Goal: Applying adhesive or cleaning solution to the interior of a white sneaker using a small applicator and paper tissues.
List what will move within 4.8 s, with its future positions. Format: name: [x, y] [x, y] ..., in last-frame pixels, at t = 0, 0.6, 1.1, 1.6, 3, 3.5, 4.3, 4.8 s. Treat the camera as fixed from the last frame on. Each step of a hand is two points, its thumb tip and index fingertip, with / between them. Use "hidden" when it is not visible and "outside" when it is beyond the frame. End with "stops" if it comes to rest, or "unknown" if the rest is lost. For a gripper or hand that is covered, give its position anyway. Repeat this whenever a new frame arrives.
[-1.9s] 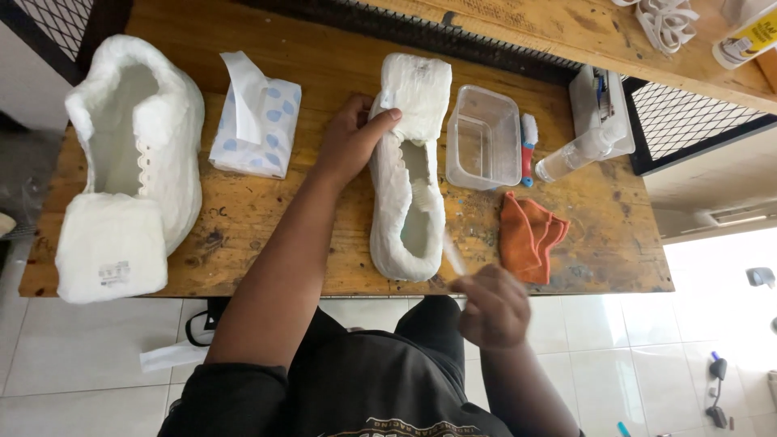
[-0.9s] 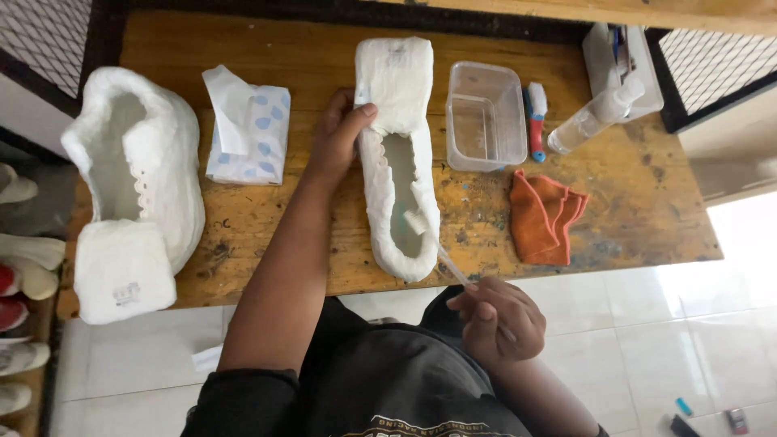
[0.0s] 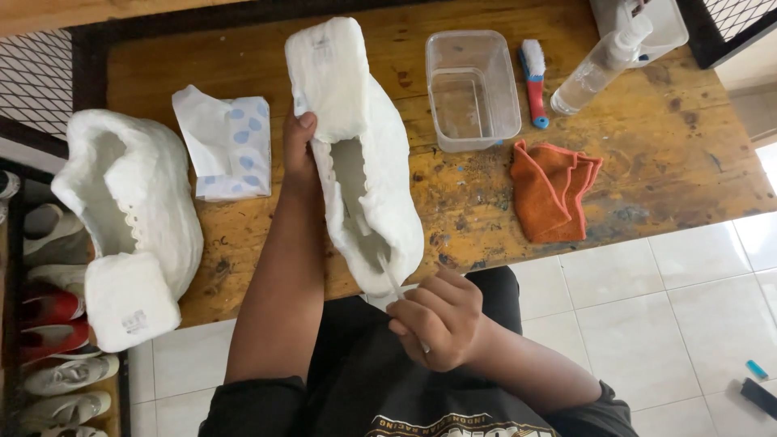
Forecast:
clear toothbrush: [392, 279] [380, 291] [368, 279] [372, 261] [363, 285] [375, 277] [373, 307] [381, 327]
right hand: [395, 323]/[399, 305] [379, 332]/[386, 322] [367, 322]/[372, 306] [373, 299]/[378, 290] [359, 324]/[366, 308] [377, 318]/[381, 304] [364, 364]/[377, 336] [382, 386]/[390, 359]

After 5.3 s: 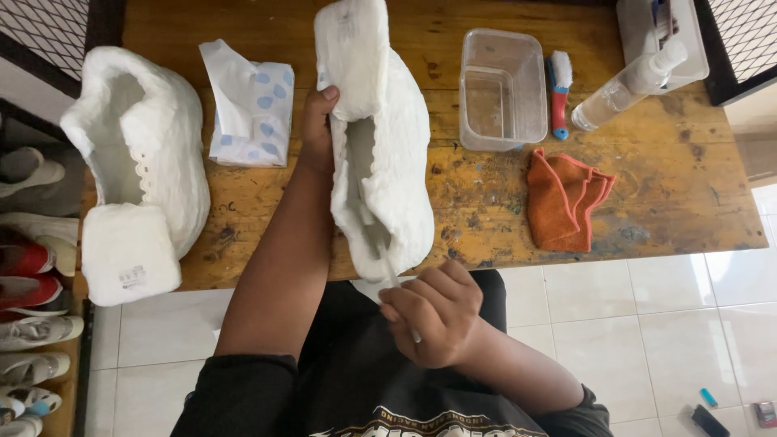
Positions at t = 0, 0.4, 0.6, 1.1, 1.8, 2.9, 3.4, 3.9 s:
white tissue-wrapped sneaker: [375, 141] [382, 137] [384, 134] [392, 135] [393, 144] stops
clear toothbrush: [391, 274] [400, 283] [402, 274] [498, 260] [535, 138] [526, 135] [432, 155] [404, 198]
left hand: [334, 92]/[351, 68] [344, 89]/[357, 57] [347, 87]/[360, 57] [359, 84]/[358, 85] [354, 61]/[332, 79] [344, 76]/[328, 48] [338, 70]/[328, 48] [334, 67]/[323, 46]
right hand: [387, 305]/[392, 296] [396, 318]/[398, 309] [401, 304]/[402, 297] [529, 334]/[515, 312] [542, 139]/[537, 139] [548, 145]/[531, 135] [447, 173]/[481, 203] [402, 201]/[421, 207]

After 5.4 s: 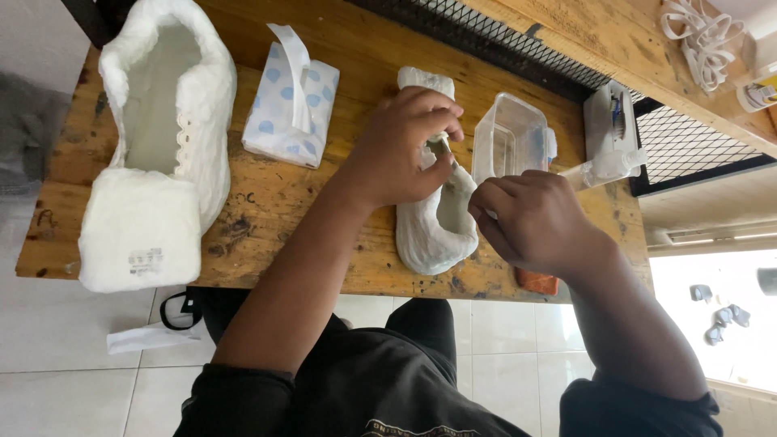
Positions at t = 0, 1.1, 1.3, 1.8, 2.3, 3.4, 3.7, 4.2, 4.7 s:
clear toothbrush: [471, 200] [513, 226] [497, 233] [479, 212] [463, 192] [471, 175] [480, 163] [505, 216] [478, 205]
left hand: [448, 163]/[452, 143] [378, 249]/[381, 223] [368, 252]/[371, 228] [365, 251]/[369, 228] [361, 256]/[368, 232] stops
right hand: [474, 204]/[489, 213] [513, 233]/[512, 241] [495, 238]/[504, 247] [474, 212]/[488, 217] [461, 194]/[475, 195] [465, 177]/[470, 175] [476, 162]/[479, 163] [497, 214]/[504, 218] [475, 206]/[493, 208]

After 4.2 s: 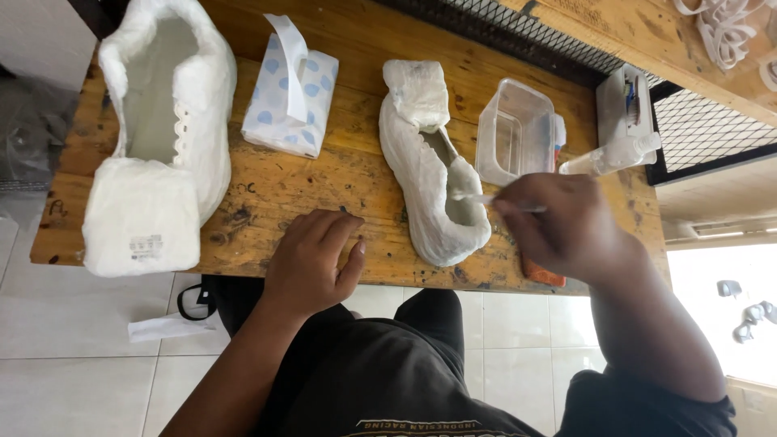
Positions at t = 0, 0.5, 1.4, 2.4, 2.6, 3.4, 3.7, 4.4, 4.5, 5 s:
clear toothbrush: [498, 202] [474, 192] [466, 181] [532, 174] [592, 175] [539, 174] [539, 175] [536, 166] [537, 166] [564, 167]
white tissue sheet: [291, 66] [291, 66] [291, 66] [291, 66] [291, 66] [291, 66] [290, 62] [305, 59] [312, 61] [363, 63]
left hand: [361, 245]/[365, 224] [361, 245]/[363, 224] [360, 245]/[364, 224] [360, 243]/[358, 222] [359, 240]/[358, 217] [306, 113]/[264, 97] [285, 101]/[276, 104] [289, 48]/[284, 63] [288, 34]/[284, 54] [368, 65]/[360, 96]
right hand: [489, 199]/[497, 204] [470, 193]/[489, 195] [461, 180]/[477, 181] [557, 175]/[546, 180] [656, 188]/[627, 183] [536, 179]/[537, 171] [532, 184]/[534, 177] [531, 192]/[549, 180] [535, 195]/[553, 182] [578, 229]/[595, 213]

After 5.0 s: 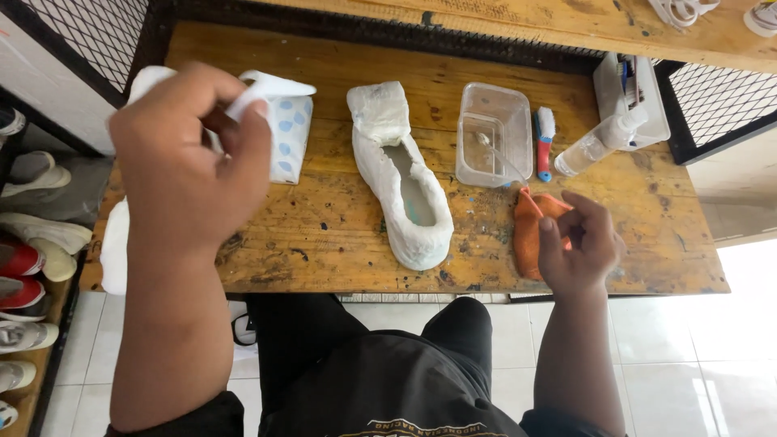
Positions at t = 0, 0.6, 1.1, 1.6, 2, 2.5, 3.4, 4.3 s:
white tissue sheet: [261, 97] [402, 307] [413, 320] [441, 305] [423, 312] [403, 308] [414, 341] [454, 317]
left hand: [254, 98]/[253, 123] [370, 256]/[377, 270] [377, 258]/[374, 271] [414, 324]/[421, 296] [395, 305]/[399, 282] [380, 330]/[383, 309] [385, 352]/[386, 304] [445, 307]/[441, 311]
right hand: [547, 218]/[566, 200] [459, 386]/[450, 259] [470, 316]/[485, 276] [496, 305]/[510, 267] [501, 361]/[516, 287] [471, 350]/[511, 287] [488, 310]/[481, 303] [485, 314]/[481, 287]

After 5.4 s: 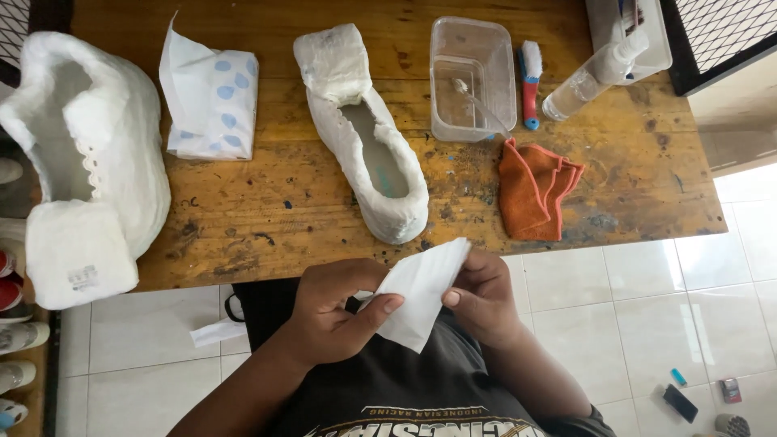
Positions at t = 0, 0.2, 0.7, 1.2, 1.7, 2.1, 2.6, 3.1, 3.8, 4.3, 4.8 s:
white tissue sheet: [419, 291] [420, 292] [415, 301] [408, 311] [425, 309] [437, 277] [402, 282] [389, 294] [416, 300] [416, 289] [412, 287]
left hand: [397, 298]/[402, 287] [397, 293]/[397, 291] [385, 271]/[399, 264] [384, 299]/[397, 270] [410, 306]/[413, 290] [361, 228]/[332, 185] [340, 171]/[328, 147] [302, 204]/[284, 161] [421, 312]/[406, 296] [402, 288]/[399, 285] [422, 303]/[414, 269]
right hand: [445, 296]/[433, 270] [438, 291]/[442, 284] [445, 299]/[431, 305] [450, 292]/[418, 298] [436, 331]/[431, 279] [450, 273]/[453, 269] [412, 273]/[414, 268] [397, 290]/[394, 288] [420, 305]/[419, 294] [442, 273]/[438, 268] [442, 277]/[437, 271]

